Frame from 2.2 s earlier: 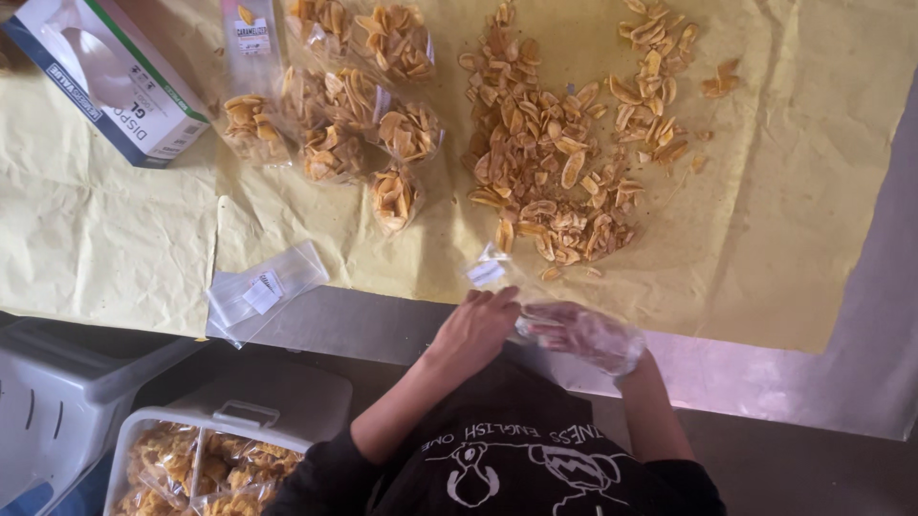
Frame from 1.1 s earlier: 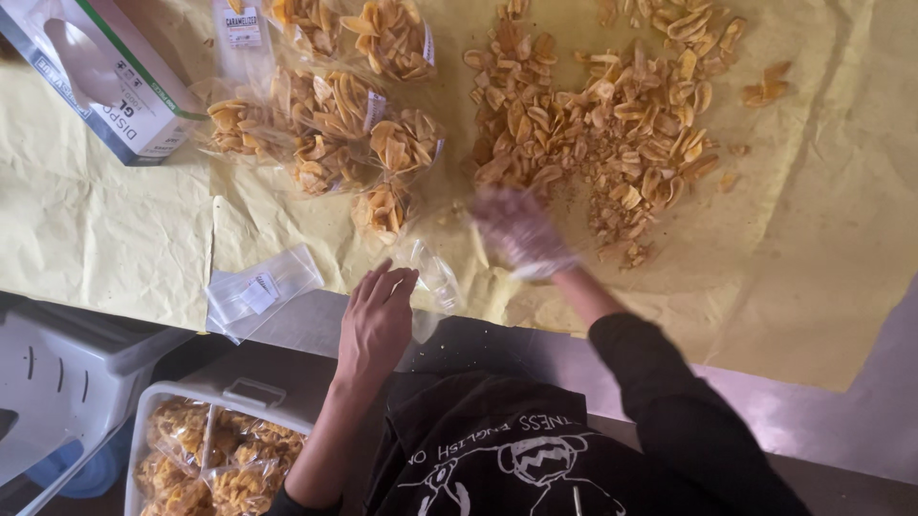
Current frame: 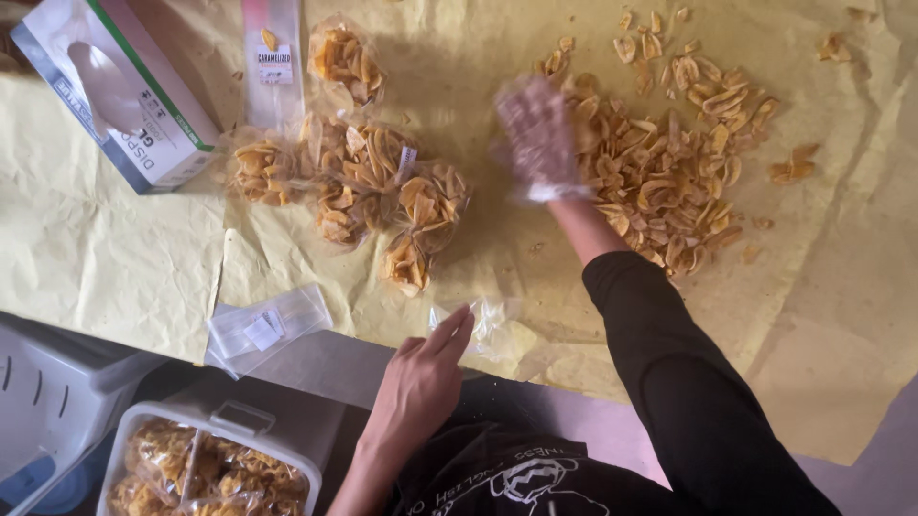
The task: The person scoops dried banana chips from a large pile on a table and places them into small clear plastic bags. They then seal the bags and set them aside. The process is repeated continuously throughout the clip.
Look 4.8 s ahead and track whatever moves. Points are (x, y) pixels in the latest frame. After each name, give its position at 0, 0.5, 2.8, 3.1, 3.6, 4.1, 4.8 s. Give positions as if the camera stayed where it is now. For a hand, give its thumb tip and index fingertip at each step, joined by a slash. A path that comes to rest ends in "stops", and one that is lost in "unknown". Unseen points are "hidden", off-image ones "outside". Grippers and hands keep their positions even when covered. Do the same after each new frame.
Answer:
clear plastic bag: (473, 327) (503, 316) (579, 281) (584, 279) (558, 279) (584, 277) (564, 241)
pile of banana chips: (653, 169) (670, 172) (670, 172) (633, 171) (615, 205) (638, 205) (622, 170)
left hand: (445, 366)/(464, 318) (483, 353)/(509, 311) (528, 298)/(561, 260) (536, 299)/(562, 251) (548, 323)/(574, 267) (571, 311)/(588, 244) (528, 253)/(551, 202)
right hand: (497, 135)/(515, 78) (748, 337)/(764, 307) unknown

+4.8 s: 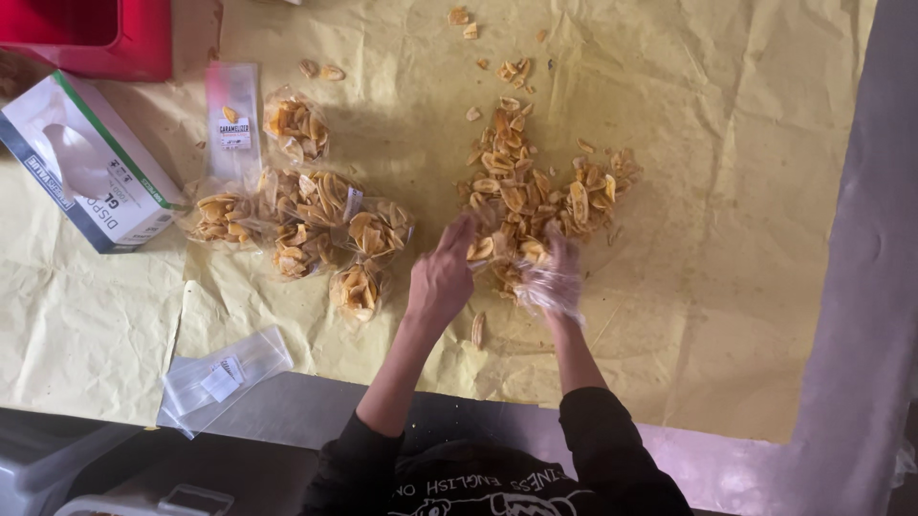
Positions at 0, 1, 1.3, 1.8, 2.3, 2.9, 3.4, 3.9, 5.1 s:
clear plastic bag: (485, 249) (475, 253) (467, 265) (482, 264) (489, 270) (459, 282) (453, 283) (409, 167) (284, 152)
pile of banana chips: (531, 198) (527, 195) (530, 205) (508, 182) (493, 181) (504, 186) (486, 192) stops
left hand: (457, 263)/(469, 218) (469, 289)/(490, 232) (449, 295)/(461, 242) (467, 290)/(480, 241) (473, 297)/(479, 240) (447, 305)/(456, 260) (451, 311)/(449, 255) (386, 198)/(373, 129) (349, 390)/(351, 373)
right hand: (529, 261)/(551, 226) (609, 190)/(631, 164) (580, 184)/(588, 188) (527, 251)/(528, 208) (480, 288)/(513, 240) (498, 281)/(526, 241) (484, 274)/(513, 244) (572, 317)/(582, 283) (669, 337)/(623, 296)

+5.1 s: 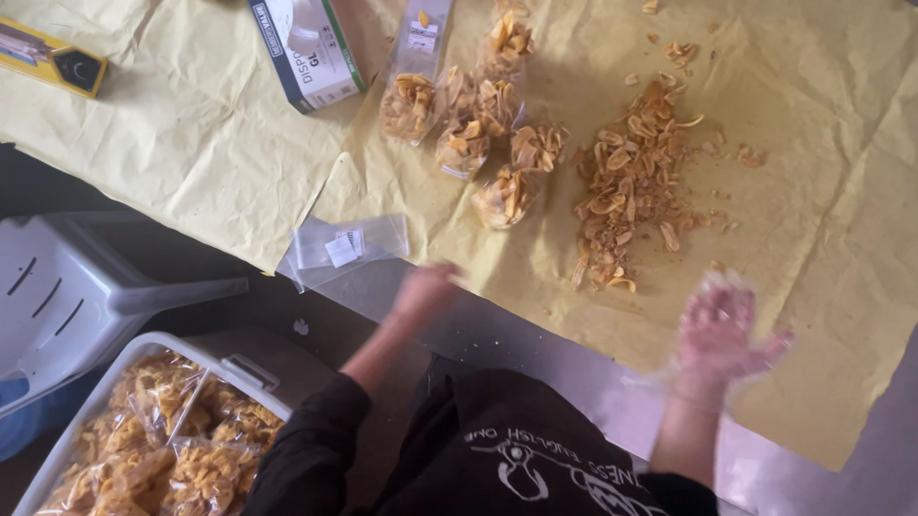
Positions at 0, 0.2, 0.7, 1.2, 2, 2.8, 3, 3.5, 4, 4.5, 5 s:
left hand: (451, 293)/(456, 280) (373, 261)/(363, 234) (373, 259)/(366, 248) (364, 235)/(368, 219) (386, 232)/(377, 215) (385, 259)/(377, 247) (385, 258)/(377, 247) (386, 255)/(380, 246) (388, 260)/(381, 249) (386, 254)/(383, 248) (367, 229)/(365, 217)
right hand: (796, 337)/(750, 293) (783, 334)/(738, 302) (695, 286)/(663, 274) (675, 282)/(648, 272) (648, 276)/(625, 269) (634, 274)/(615, 269) (631, 276)/(614, 271) (625, 276)/(610, 273) (621, 275)/(606, 272) (614, 274)/(602, 271) (606, 275)/(595, 272)

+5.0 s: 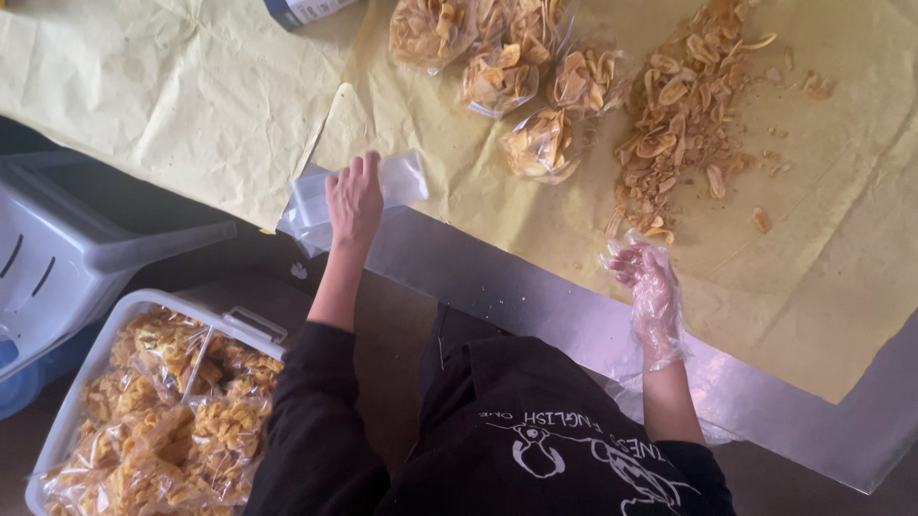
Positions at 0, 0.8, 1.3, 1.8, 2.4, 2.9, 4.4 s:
clear plastic bag: (367, 186) (367, 186) (367, 186) (367, 186) (368, 182) (356, 178) (601, 253)
left hand: (378, 182)/(375, 167) (392, 183)/(384, 172) (397, 214)/(385, 199) (397, 206)/(387, 201) (387, 171)/(377, 157) (388, 177)/(384, 166) (653, 318)/(641, 315)
right hand: (648, 257)/(634, 250) (640, 255)/(625, 245) (637, 257)/(624, 249) (631, 259)/(617, 250) (627, 264)/(615, 253) (620, 264)/(609, 254) (595, 315)/(595, 305)

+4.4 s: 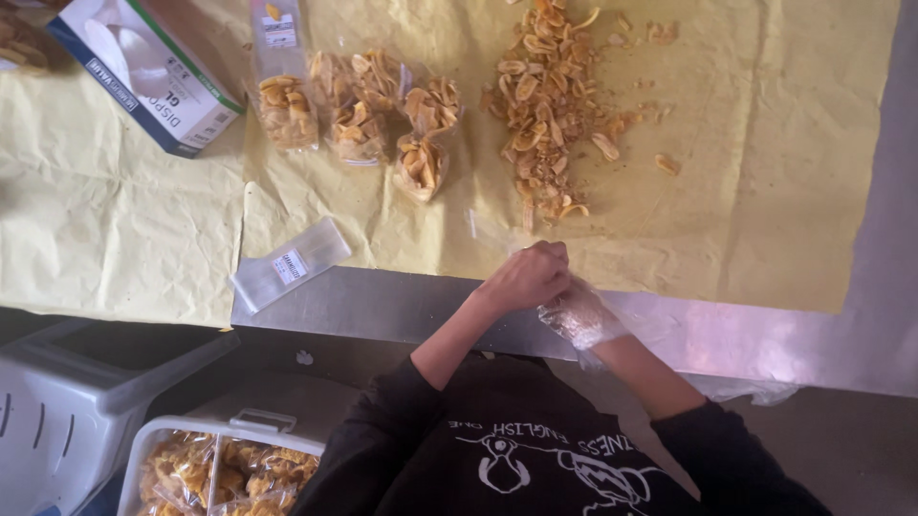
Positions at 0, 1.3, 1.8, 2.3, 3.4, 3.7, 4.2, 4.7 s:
clear plastic bag: (505, 241) (622, 255) (514, 240) (517, 168) (522, 158) (516, 148) (515, 153) (538, 152)
pile of banana chips: (545, 107) (545, 107) (545, 107) (547, 126) (551, 103) (548, 102) (549, 120) (566, 64)
left hand: (564, 277)/(555, 279) (586, 291)/(597, 284) (553, 221)/(561, 221) (490, 202)/(512, 164) (509, 193)/(530, 157) (508, 183)/(528, 149) (523, 191)/(530, 139) (531, 184)/(536, 122)
right hand: (538, 296)/(536, 287) (647, 197)/(626, 193) (646, 237)/(649, 227) (614, 130)/(600, 101) (547, 22)/outside (514, 111)/(519, 32) (573, 105)/(589, 79) (540, 179)/(603, 104)

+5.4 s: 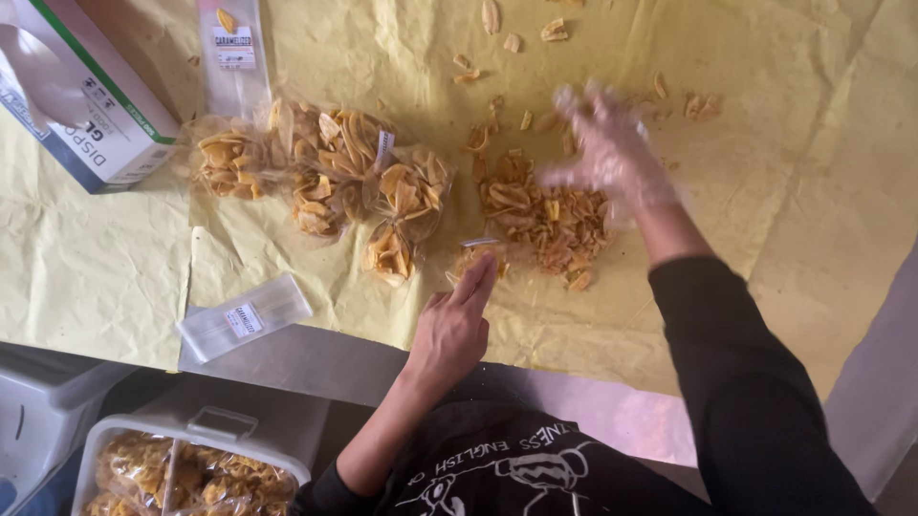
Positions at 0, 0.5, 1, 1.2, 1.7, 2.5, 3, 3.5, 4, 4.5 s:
clear plastic bag: (480, 264) (480, 278) (494, 287) (486, 289) (484, 286) (493, 302) (451, 156) (277, 83) (245, 98) (245, 98)
pile of banana chips: (548, 212) (539, 225) (547, 251) (547, 251) (543, 234) (521, 246) stops
left hand: (474, 320)/(490, 261) (482, 320)/(499, 267) (495, 326)/(502, 265) (486, 325)/(497, 264) (461, 328)/(475, 273) (484, 335)/(488, 279) (424, 182)/(428, 104) (245, 101)/(241, 41) (261, 316)/(246, 303) (288, 322)/(279, 309)
right hand: (542, 184)/(552, 92) (552, 272)/(549, 227) (514, 322)/(550, 275) (537, 313)/(559, 269) (565, 280)/(602, 213) (543, 339)/(571, 296) (658, 370)/(669, 352) (582, 383)/(587, 364) (548, 373)/(554, 356) (490, 385)/(495, 370)

